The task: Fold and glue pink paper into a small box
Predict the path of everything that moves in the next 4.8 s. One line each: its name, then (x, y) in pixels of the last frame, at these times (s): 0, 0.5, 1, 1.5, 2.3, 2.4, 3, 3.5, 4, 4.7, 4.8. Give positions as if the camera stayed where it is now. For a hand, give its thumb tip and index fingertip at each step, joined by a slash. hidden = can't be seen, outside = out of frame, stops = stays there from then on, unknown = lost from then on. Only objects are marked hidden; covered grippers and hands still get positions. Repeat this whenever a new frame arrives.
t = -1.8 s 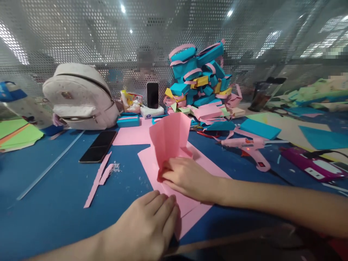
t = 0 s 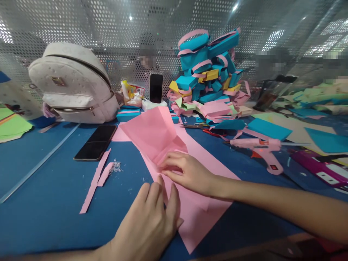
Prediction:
folded pink paper box: (163, 154) (163, 151) (165, 150) (176, 155) stops
left hand: (179, 213)/(176, 183) (178, 214)/(174, 182) (179, 212)/(174, 181) (175, 216)/(181, 196) (178, 219)/(185, 200) (179, 219)/(185, 200) (198, 229)/(183, 201) (201, 227)/(187, 201) (198, 225)/(185, 200) (193, 220)/(182, 201) (193, 219)/(182, 201)
right hand: (165, 170)/(160, 171) (166, 167)/(161, 171) (167, 173)/(161, 173) (171, 186)/(169, 181) (176, 182)/(174, 183) (176, 182)/(175, 184) unknown

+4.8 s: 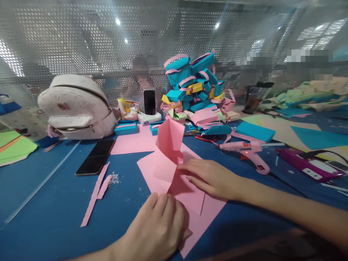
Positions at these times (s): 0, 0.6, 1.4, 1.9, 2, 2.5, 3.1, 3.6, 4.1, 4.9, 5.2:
folded pink paper box: (171, 163) (166, 159) (158, 151) (153, 150) (153, 148) (150, 147) (154, 145) (150, 147) (149, 152) stops
pink hot glue gun: (247, 150) (247, 150) (247, 150) (247, 150) (247, 150) (247, 150) (247, 150) (247, 150) (247, 150) (255, 156) (219, 177)
left hand: (187, 224)/(177, 208) (173, 207)/(182, 200) (159, 173)/(158, 155) (152, 172)/(164, 160) (153, 174)/(165, 164) (150, 169)/(162, 167) (155, 164)/(132, 135) (146, 158)/(148, 140) (144, 153)/(143, 144) (146, 156)/(142, 142) (146, 157)/(138, 142)
right hand: (188, 176)/(177, 173) (183, 184)/(179, 183) (184, 169)/(170, 172) (178, 168)/(170, 171) (175, 170)/(169, 172) (170, 167)/(168, 169) (169, 159)/(171, 160) (170, 165)/(170, 166) (211, 180)/(204, 178) (243, 164)/(236, 164) (212, 187)/(202, 184)

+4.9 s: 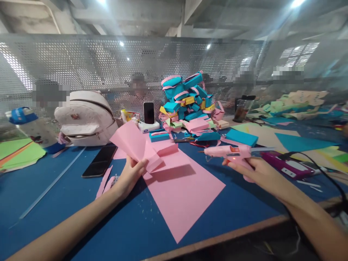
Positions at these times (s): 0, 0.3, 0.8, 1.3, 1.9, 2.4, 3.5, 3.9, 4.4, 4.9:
pink hot glue gun: (234, 155) (203, 170) (183, 171) (182, 169) (184, 168) (190, 166) (202, 164) (199, 168) (199, 161) (195, 170)
left hand: (146, 157)/(143, 146) (147, 157)/(139, 146) (147, 159)/(140, 148) (148, 160)/(140, 147) (147, 160)/(140, 148) (146, 159)/(142, 149) (145, 157)/(141, 149) (143, 156)/(140, 151) (143, 156)/(138, 159) (143, 155)/(139, 156)
right hand: (226, 162)/(222, 163) (198, 178)/(192, 178) (183, 178)/(178, 177) (182, 176)/(181, 182) (184, 174)/(183, 179) (189, 172)/(196, 184) (201, 171)/(206, 184) (197, 174)/(193, 178) (196, 169)/(196, 177) (194, 177)/(185, 172)

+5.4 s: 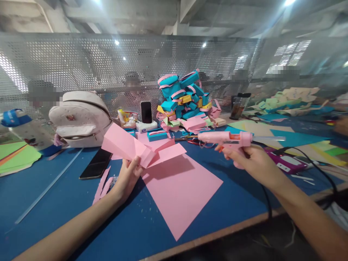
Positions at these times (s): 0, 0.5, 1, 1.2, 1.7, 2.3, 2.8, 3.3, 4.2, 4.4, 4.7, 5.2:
folded pink paper box: (144, 151) (144, 152) (152, 150) (155, 148) (160, 148) (163, 148) (163, 151) stops
pink hot glue gun: (231, 141) (225, 152) stops
left hand: (139, 154)/(136, 153) (141, 155)/(136, 157) (150, 150)/(151, 149) (153, 151)/(157, 151) (158, 154)/(160, 147) (155, 156)/(151, 143) (163, 173)/(160, 159) (161, 171)/(164, 166) stops
right hand: (222, 147)/(219, 151) (225, 154)/(223, 159) (182, 174)/(181, 157) (180, 159)/(182, 157) (180, 157)/(180, 159) (180, 158)/(181, 160) (178, 165)/(179, 167) (178, 167)/(179, 168) (178, 166)/(178, 168) (178, 166)/(178, 168) (178, 167)/(178, 169) (177, 170)/(176, 170)

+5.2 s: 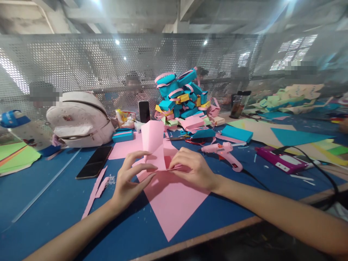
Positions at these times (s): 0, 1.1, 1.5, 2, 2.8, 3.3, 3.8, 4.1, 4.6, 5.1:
folded pink paper box: (158, 154) (166, 161) (166, 161) (166, 161) (167, 161) (167, 162) (167, 162) (167, 162) (167, 162) (167, 159)
left hand: (153, 171)/(156, 168) (159, 178)/(160, 166) (159, 178)/(160, 166) (159, 177)/(160, 166) (162, 182)/(162, 167) (162, 182)/(162, 167) (163, 182)/(162, 168) (163, 181)/(162, 167) (164, 181)/(163, 167) (159, 176)/(154, 155)
right hand: (170, 170)/(170, 170) (166, 179)/(159, 172) (166, 180)/(158, 171) (166, 180)/(159, 172) (165, 181)/(163, 180) (165, 180)/(162, 179) (165, 181)/(161, 177) (165, 182)/(160, 177) (164, 182)/(160, 177) (165, 174)/(161, 171)

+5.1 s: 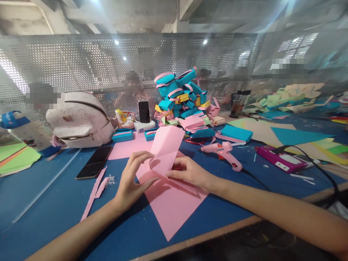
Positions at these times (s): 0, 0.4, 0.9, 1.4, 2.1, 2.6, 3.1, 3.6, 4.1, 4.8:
folded pink paper box: (167, 159) (167, 161) (169, 161) (171, 161) (165, 162) (163, 166) (167, 164) (172, 163) stops
left hand: (159, 176)/(154, 155) (156, 176)/(155, 168) (156, 177)/(158, 172) (157, 176)/(160, 169) (155, 170)/(148, 143) (150, 164)/(157, 155) (153, 164)/(159, 160) (155, 170)/(158, 156) (142, 175)/(150, 168) (156, 211)/(165, 207)
right hand: (165, 174)/(161, 171) (165, 178)/(158, 170) (166, 178)/(160, 174) (167, 181)/(160, 174) (166, 175)/(160, 173) (168, 173)/(155, 157) (169, 173)/(159, 153) (164, 193)/(155, 177) (166, 172)/(163, 172) (165, 174)/(171, 183)

